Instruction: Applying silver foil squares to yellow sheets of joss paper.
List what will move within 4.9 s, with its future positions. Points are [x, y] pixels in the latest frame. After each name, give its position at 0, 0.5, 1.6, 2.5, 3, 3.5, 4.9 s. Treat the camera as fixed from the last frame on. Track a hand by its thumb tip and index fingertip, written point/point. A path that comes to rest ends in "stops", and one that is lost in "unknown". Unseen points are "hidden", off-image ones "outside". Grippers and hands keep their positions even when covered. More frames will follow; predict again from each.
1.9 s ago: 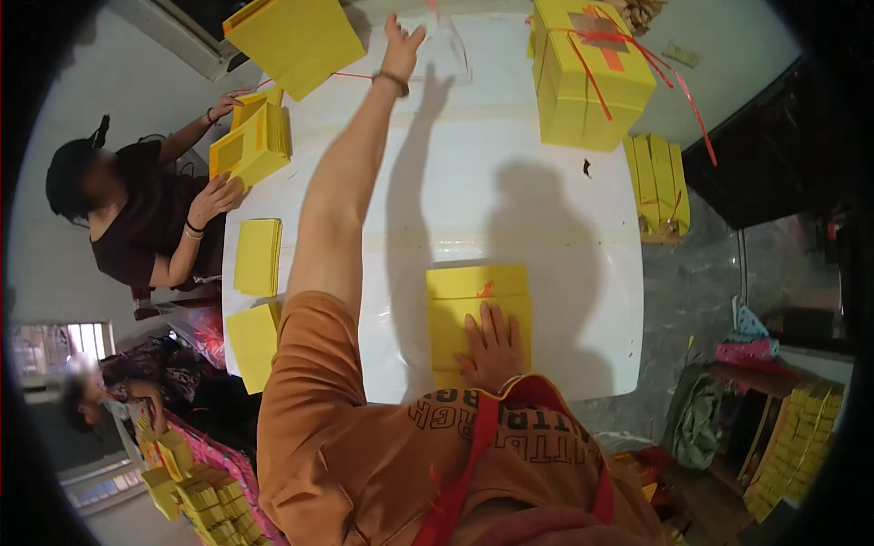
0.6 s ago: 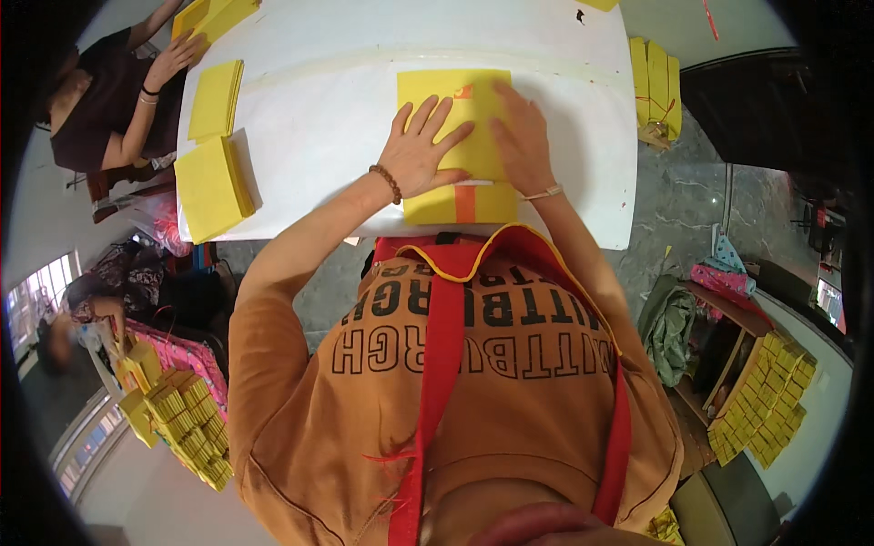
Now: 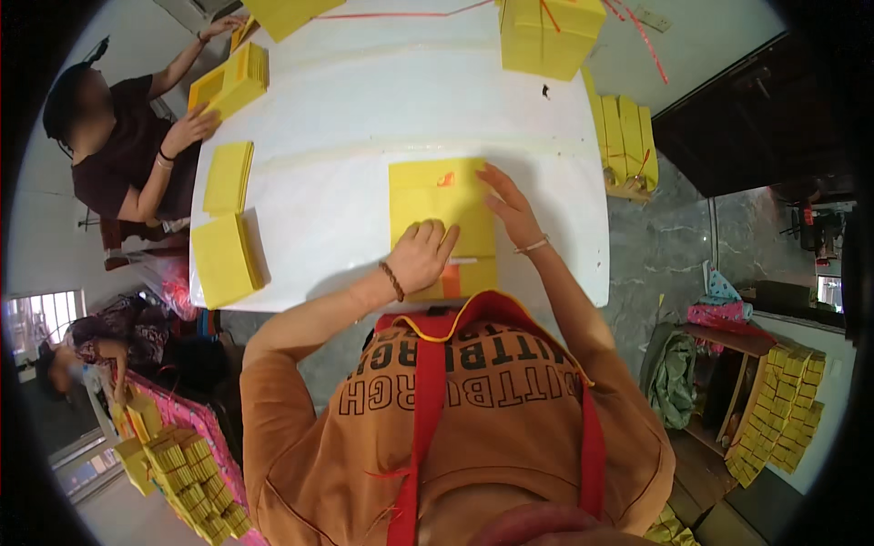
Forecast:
bunch of yellow joss paper sheets: [442, 221] [410, 77] [384, 107] hidden hidden hidden hidden
bunch of yellow joss paper sheets: hidden [440, 233] [440, 233] [445, 217] [444, 215] [445, 215] [451, 236]
left hand: [440, 255]/[452, 226] [387, 105]/[397, 84] [403, 103]/[399, 94] [425, 275]/[423, 270] [423, 266]/[419, 263] [419, 266]/[417, 266] [402, 268]/[412, 256]
right hand: [483, 203]/[482, 172] [457, 255]/[457, 220] [457, 258]/[454, 227] [484, 216]/[472, 226] [483, 216]/[473, 229] [488, 213]/[469, 218] [484, 265]/[478, 259]

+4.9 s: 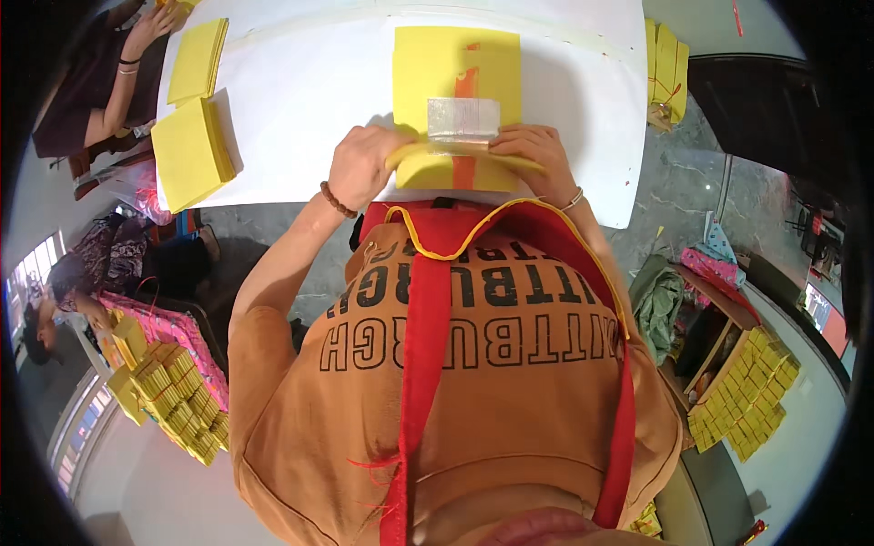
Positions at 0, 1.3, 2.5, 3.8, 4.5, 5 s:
bunch of yellow joss paper sheets: [462, 120] [457, 94] [460, 94] outside outside outside
left hand: [401, 152]/[414, 139] [411, 93]/[402, 99] [435, 96]/[442, 65] outside [425, 1]/outside outside
right hand: [501, 159]/[495, 151] [497, 108]/[511, 91] [431, 120]/[453, 67] [519, 110]/[521, 93] [533, 96]/[531, 82] [511, 142]/[513, 120]

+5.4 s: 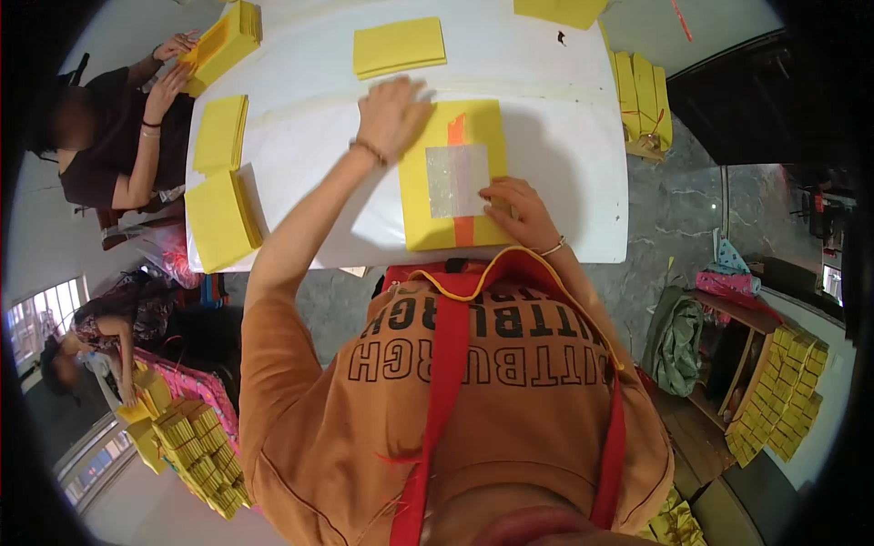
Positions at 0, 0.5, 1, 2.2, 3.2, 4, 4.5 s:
bunch of yellow joss paper sheets: [455, 176] [454, 173] [455, 169] [454, 169] [458, 201] [455, 169] [455, 168]
left hand: [427, 106]/[421, 90] [435, 238]/[439, 216] [429, 212]/[424, 210] [424, 213]/[423, 214] [407, 228]/[427, 213] [415, 176]/[409, 180] [408, 164]/[398, 152]
right hand: [491, 212]/[486, 195] [493, 204]/[487, 189] [515, 192]/[494, 189] [502, 212]/[495, 189] [505, 211]/[495, 197] [491, 185]/[496, 160] [492, 182]/[496, 158]

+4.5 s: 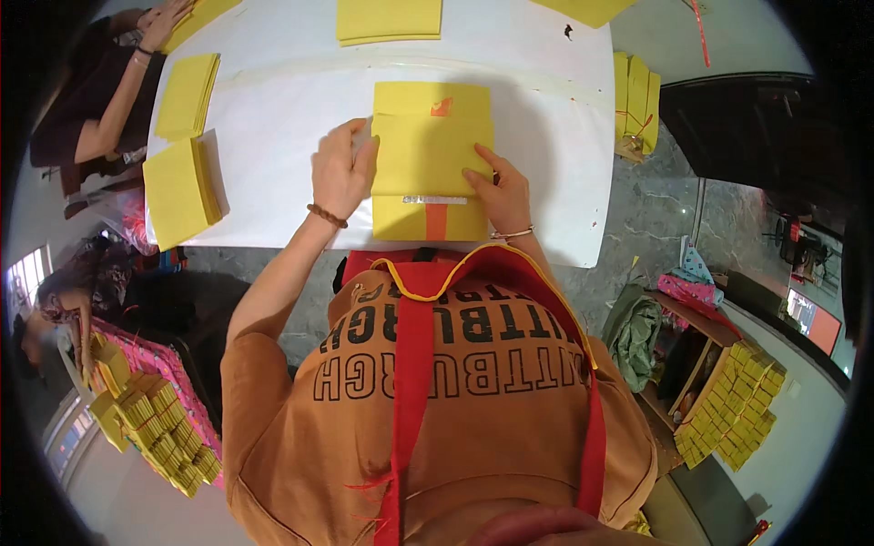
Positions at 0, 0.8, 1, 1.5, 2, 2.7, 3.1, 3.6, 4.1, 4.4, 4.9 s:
bunch of yellow joss paper sheets: [432, 156] [432, 153] [428, 155] [429, 151] [430, 156] outside [391, 12] [391, 15] [389, 10] [387, 22] [387, 22]
left hand: [382, 147]/[373, 132] [444, 192]/[455, 149] [420, 172]/[426, 137] [418, 196]/[416, 133] [424, 200]/[441, 168] [355, 24]/outside [380, 38]/[405, 14] [404, 47]/[400, 14] [402, 38]/[399, 9] [408, 203]/[422, 175] [396, 229]/[398, 219]
right hand: [469, 174]/[477, 148] [417, 188]/[420, 144] [420, 179]/[435, 136] [425, 184]/[441, 137] [438, 178]/[458, 131] [516, 162]/[537, 140] [503, 172]/[518, 150] [500, 169]/[514, 148] [462, 190]/[461, 164] [461, 190]/[459, 168] [473, 179]/[461, 176]

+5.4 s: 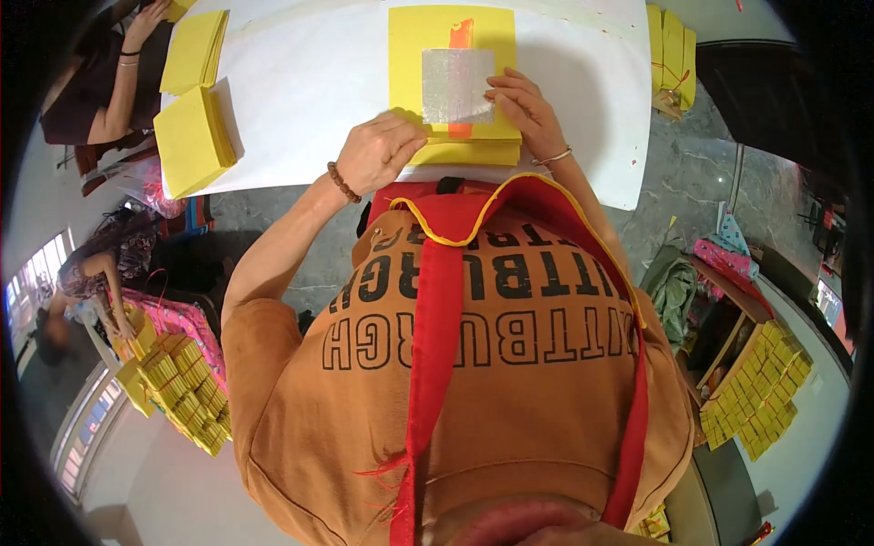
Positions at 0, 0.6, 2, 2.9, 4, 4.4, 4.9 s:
left hand: [422, 140]/[418, 137] [417, 137]/[419, 136] [418, 130]/[420, 135] [397, 118]/[417, 89] [407, 95]/[407, 91] [409, 97]/[393, 71] [408, 91]/[387, 63]

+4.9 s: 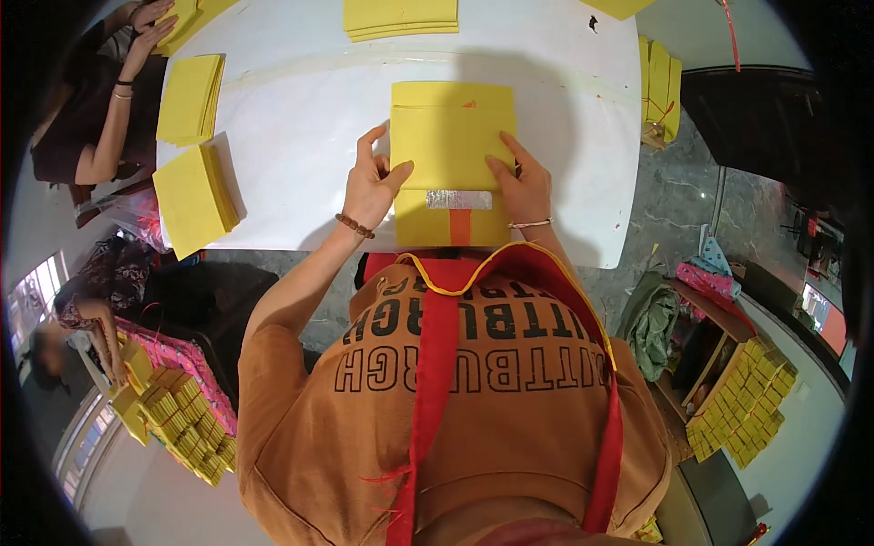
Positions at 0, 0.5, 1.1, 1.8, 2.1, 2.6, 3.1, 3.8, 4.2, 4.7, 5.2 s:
stack of yellow joss paper with silver foil: [453, 191] [453, 191] [453, 191] [453, 191] [453, 191] [453, 191] [453, 191] [453, 191] [453, 191] [448, 165] [443, 150]
bunch of yellow joss paper sheets: [453, 147] [451, 149] [454, 152] [449, 149] [456, 143] [400, 2] stops
left hand: [408, 166]/[386, 133] [475, 184]/[477, 130] [439, 170]/[437, 115] [433, 189]/[441, 131] [436, 170]/[455, 135] [387, 19]/outside [413, 45]/[416, 4] [418, 38]/[421, 4] [426, 29]/outside [401, 160]/[380, 133] [398, 147]/[380, 115]
right hand: [492, 162]/[504, 139] [487, 164]/[499, 138] [432, 175]/[452, 125] [457, 172]/[479, 121] [574, 120]/[564, 104] [572, 150]/[567, 136] [525, 59]/[523, 50] [441, 22]/[451, 1] [562, 158]/[572, 139] [501, 172]/[518, 151] [488, 155]/[495, 129]

